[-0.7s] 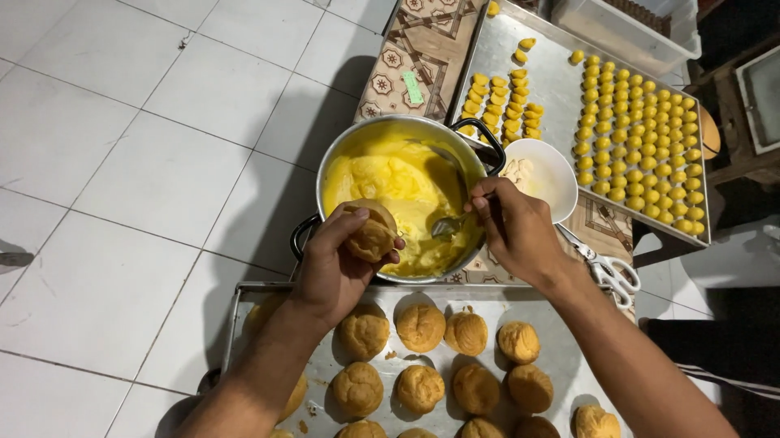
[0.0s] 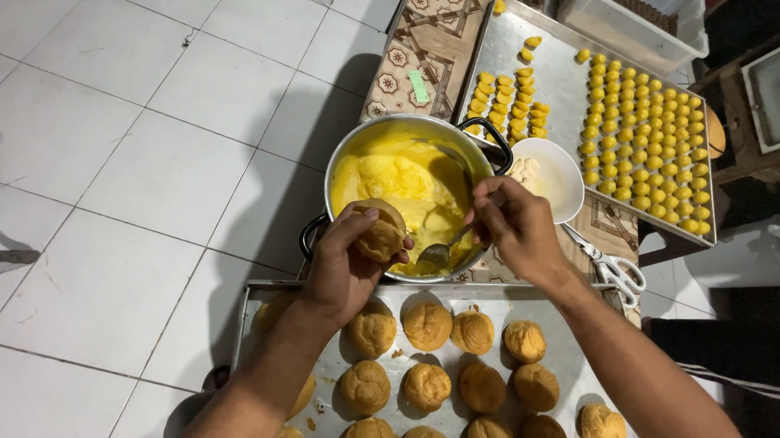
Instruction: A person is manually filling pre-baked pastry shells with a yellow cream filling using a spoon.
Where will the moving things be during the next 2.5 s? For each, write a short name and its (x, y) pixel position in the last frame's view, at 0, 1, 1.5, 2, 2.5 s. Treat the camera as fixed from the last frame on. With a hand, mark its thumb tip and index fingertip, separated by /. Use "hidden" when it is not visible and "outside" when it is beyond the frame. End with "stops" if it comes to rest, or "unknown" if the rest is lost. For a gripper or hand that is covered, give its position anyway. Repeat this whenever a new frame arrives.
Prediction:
golden pastry puff: (379, 231) (378, 232) (380, 232) (406, 250) (469, 317)
metal spoon: (459, 236) (469, 228) (500, 221) (533, 244) (666, 360)
left hand: (372, 213)/(381, 212) (371, 214)/(379, 210) (375, 212)/(378, 216) (407, 229)/(402, 230) (471, 300)/(469, 294)
right hand: (479, 202)/(470, 199) (497, 189)/(490, 185) (548, 196)/(548, 190) (614, 229)/(618, 218) (752, 365)/(760, 355)

